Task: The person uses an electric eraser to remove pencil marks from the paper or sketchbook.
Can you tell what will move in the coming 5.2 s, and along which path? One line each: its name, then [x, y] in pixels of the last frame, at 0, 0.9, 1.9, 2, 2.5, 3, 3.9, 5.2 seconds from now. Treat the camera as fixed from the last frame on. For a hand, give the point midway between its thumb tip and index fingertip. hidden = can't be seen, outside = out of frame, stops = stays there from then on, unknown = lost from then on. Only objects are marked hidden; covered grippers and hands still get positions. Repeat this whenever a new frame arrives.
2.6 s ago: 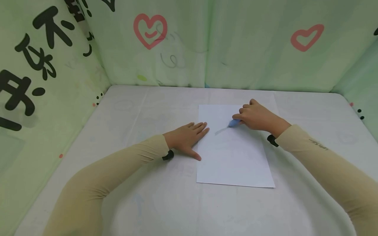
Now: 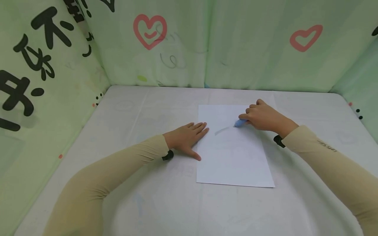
blue electric eraser: [241, 122] [237, 123] stops

